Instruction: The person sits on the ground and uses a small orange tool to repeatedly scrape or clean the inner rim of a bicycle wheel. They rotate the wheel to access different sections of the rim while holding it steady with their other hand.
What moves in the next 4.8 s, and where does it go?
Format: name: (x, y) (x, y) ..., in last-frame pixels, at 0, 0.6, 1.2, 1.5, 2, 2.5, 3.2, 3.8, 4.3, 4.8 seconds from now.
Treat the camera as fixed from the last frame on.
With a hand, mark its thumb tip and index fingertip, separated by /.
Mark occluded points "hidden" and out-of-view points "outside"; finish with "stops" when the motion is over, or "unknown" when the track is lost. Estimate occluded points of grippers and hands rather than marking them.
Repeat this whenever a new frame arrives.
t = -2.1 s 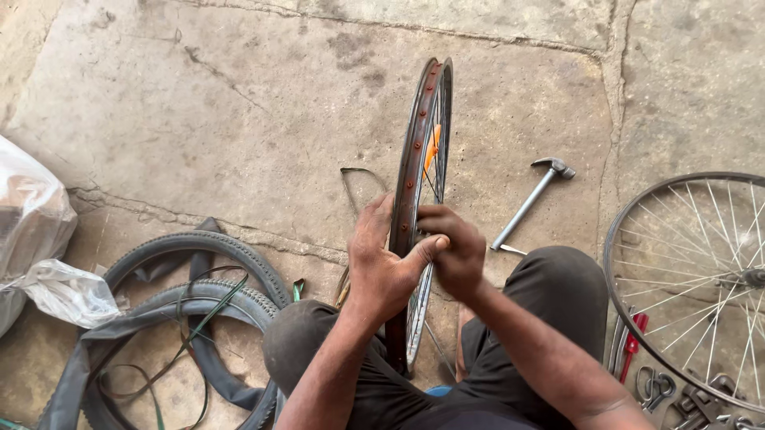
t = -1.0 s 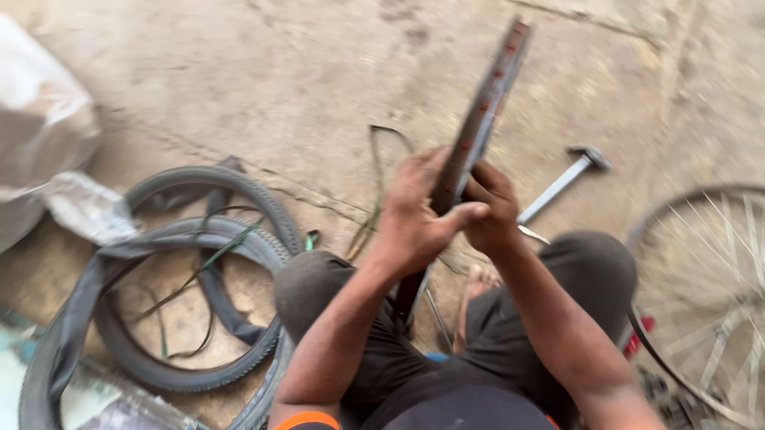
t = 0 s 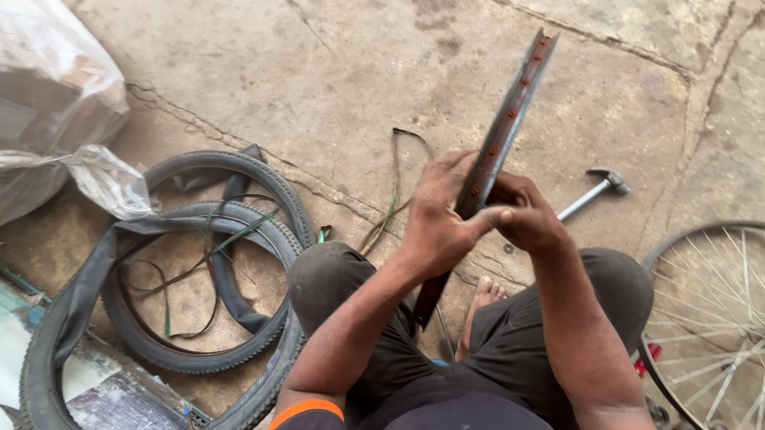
rusty bicycle wheel with orange reflector: (485, 173) (496, 160) (486, 159) (489, 163) (507, 165) (502, 170) (498, 153) (515, 135) stops
small metal spoke wrench: hidden hidden hidden (500, 164) (500, 165) (499, 166) (486, 192) hidden hidden hidden
left hand: (510, 219)/(487, 153) (515, 223)/(491, 151) (501, 213)/(476, 151) (501, 204)/(480, 147) (511, 233)/(497, 154) (509, 207)/(488, 133) (511, 213)/(481, 136) (511, 223)/(486, 143) stops
right hand: (505, 216)/(468, 192) (488, 210)/(479, 199) (450, 199)/(457, 200) (501, 176)/(507, 168) (510, 181)/(512, 172) (494, 176)/(494, 161) (494, 193)/(488, 175) (487, 176)/(465, 177) (484, 196)/(467, 166) (468, 201)/(468, 188)

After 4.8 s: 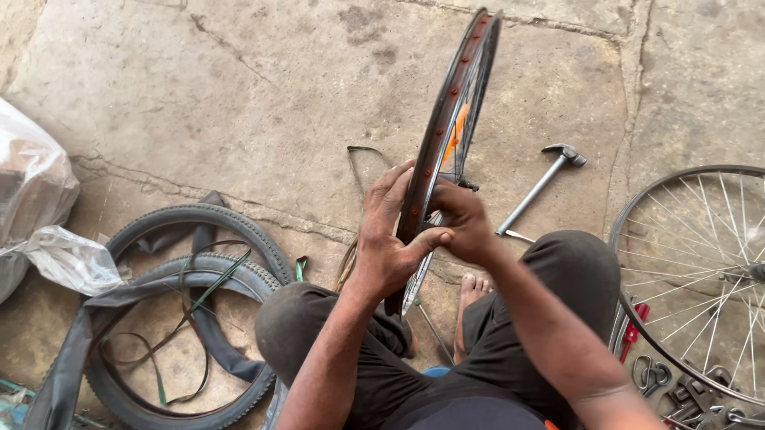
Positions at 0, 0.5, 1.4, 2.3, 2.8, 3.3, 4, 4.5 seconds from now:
rusty bicycle wheel with orange reflector: (440, 158) (452, 165) (454, 163) (436, 169) (437, 167) (444, 169) (439, 172) (431, 174)
small metal spoke wrench: hidden (447, 213) (444, 216) (423, 192) (414, 200) (413, 201) (414, 194) hidden
left hand: (453, 239)/(414, 165) (458, 243)/(428, 172) (454, 240)/(423, 176) (432, 228)/(402, 167) (434, 230)/(400, 170) (435, 232)/(403, 168) (430, 227)/(401, 171) (434, 226)/(397, 204)
right hand: (416, 219)/(414, 207) (419, 219)/(428, 195) (412, 209)/(427, 191) (419, 199)/(418, 185) (413, 212)/(409, 198) (418, 197)/(405, 191) (420, 198)/(409, 183) (423, 208)/(412, 182)

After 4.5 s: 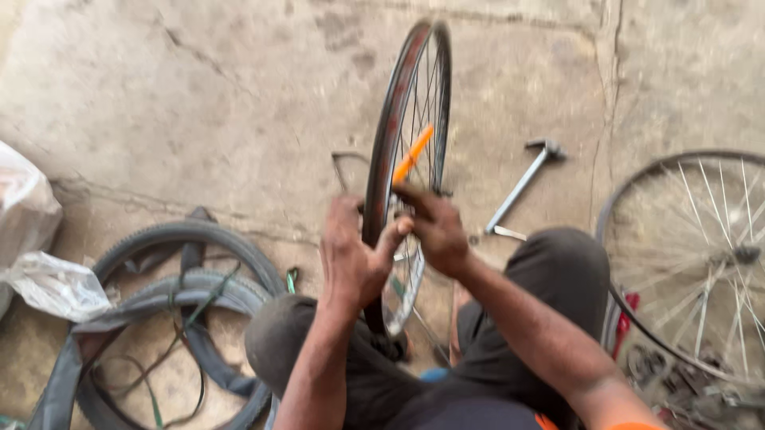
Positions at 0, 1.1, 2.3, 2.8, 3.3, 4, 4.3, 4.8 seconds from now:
rusty bicycle wheel with orange reflector: (408, 177) (414, 190) (426, 182) (413, 179) (417, 179) (405, 177) (415, 179) (421, 182)
left hand: (415, 230)/(377, 210) (409, 254)/(393, 237) (433, 249)/(403, 180) (418, 235)/(386, 178) (429, 242)/(391, 179) (424, 243)/(389, 181) (433, 246)/(396, 180) (433, 249)/(401, 185)
right hand: (405, 211)/(392, 185) (391, 233)/(395, 206) (417, 228)/(396, 210) (385, 231)/(401, 224) (379, 221)/(389, 208) (380, 216)/(404, 216) (412, 228)/(413, 219) (390, 225)/(396, 217)

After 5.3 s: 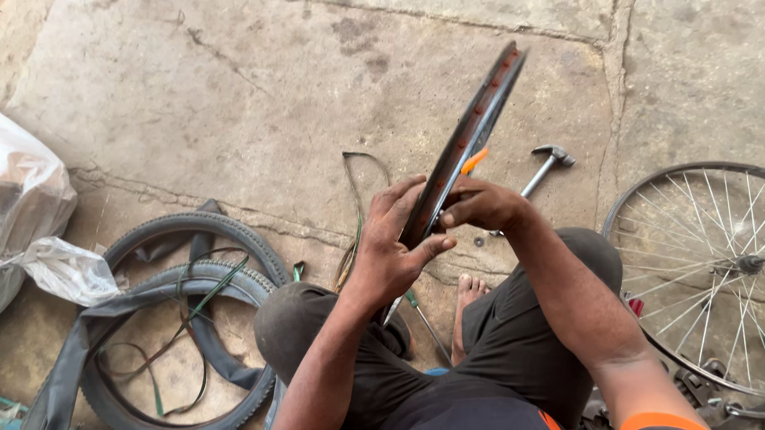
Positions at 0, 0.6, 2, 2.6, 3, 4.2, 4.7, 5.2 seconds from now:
rusty bicycle wheel with orange reflector: (449, 177) (438, 174) (435, 173) (434, 173) (430, 173) (426, 179) (415, 187) (411, 186)
small metal spoke wrench: (441, 219) (423, 213) (446, 175) (434, 183) hidden (440, 185) hidden hidden
left hand: (454, 246)/(432, 183) (439, 231)/(412, 177) (435, 226)/(410, 173) (447, 238)/(413, 163) (427, 225)/(399, 174) (439, 235)/(414, 183) (433, 226)/(409, 179) (427, 224)/(403, 177)
right hand: (449, 221)/(424, 214) (421, 222)/(425, 201) (448, 180)/(442, 179) (423, 181)/(424, 173) (423, 183)/(407, 173) (415, 169)/(431, 167) (428, 187)/(435, 173) (416, 204)/(415, 170)

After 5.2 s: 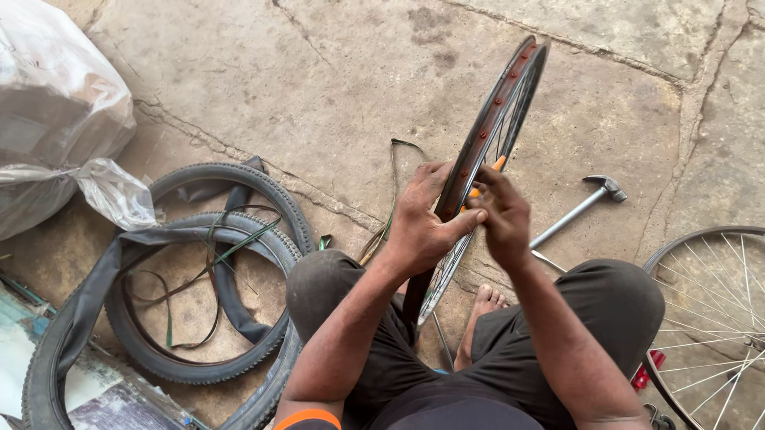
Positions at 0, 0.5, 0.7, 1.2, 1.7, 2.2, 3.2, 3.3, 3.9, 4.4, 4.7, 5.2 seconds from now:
rusty bicycle wheel with orange reflector: (475, 177) (478, 176) (479, 176) (479, 177) (478, 175) (478, 177) (486, 182) (485, 185) (483, 182) (481, 176) (482, 181) (488, 166)
left hand: (482, 218)/(468, 167) (486, 220)/(469, 165) (483, 214)/(467, 162) (478, 213)/(460, 153) (488, 222)/(460, 151) (489, 221)/(466, 153) (495, 236)/(474, 160) (493, 236)/(472, 160) (495, 226)/(473, 154) (488, 227)/(468, 159) (487, 226)/(468, 160) (476, 224)/(466, 162)
right hand: (471, 197)/(475, 164) (474, 193)/(475, 168) (464, 190)/(479, 166) (485, 157)/(462, 158) (445, 182)/(454, 177) (468, 187)/(470, 174) (458, 194)/(462, 187) (464, 203)/(459, 191) (466, 181)/(484, 175) (473, 191)/(479, 178) (480, 176)/(490, 171) (480, 179)/(491, 177)

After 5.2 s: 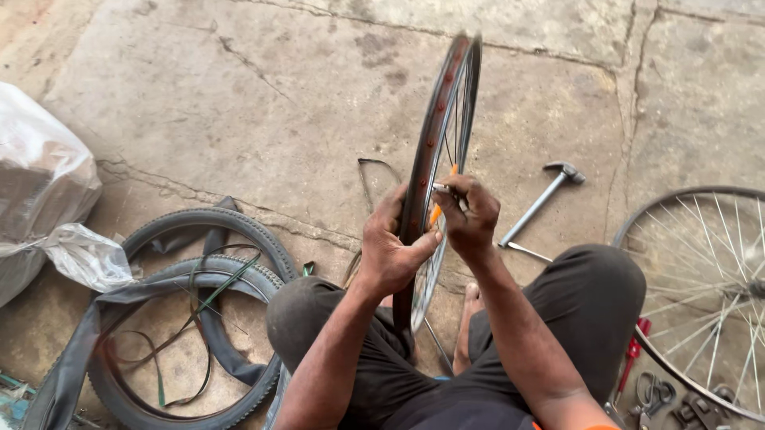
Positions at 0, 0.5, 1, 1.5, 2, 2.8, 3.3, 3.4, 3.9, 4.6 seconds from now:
rusty bicycle wheel with orange reflector: (438, 179) (437, 165) (423, 169) (409, 174) (409, 170) (409, 164) (413, 163) (407, 173) (405, 164) (410, 170)
small metal spoke wrench: (440, 188) (437, 195) (428, 188) (415, 193) (421, 188) hidden hidden hidden hidden hidden
left hand: (436, 234)/(417, 178) (444, 221)/(412, 163) (393, 184)/(403, 168) (423, 208)/(386, 159) (429, 208)/(395, 159) (432, 208)/(398, 154) stops
right hand: (436, 192)/(446, 189) (431, 199)/(433, 189) (428, 199)/(430, 184) (416, 192)/(412, 185) (426, 189)/(414, 181) (422, 163)/(404, 170) (416, 191)/(417, 181) (411, 206)/(413, 188) (418, 197)/(397, 174) (409, 191)/(395, 179)

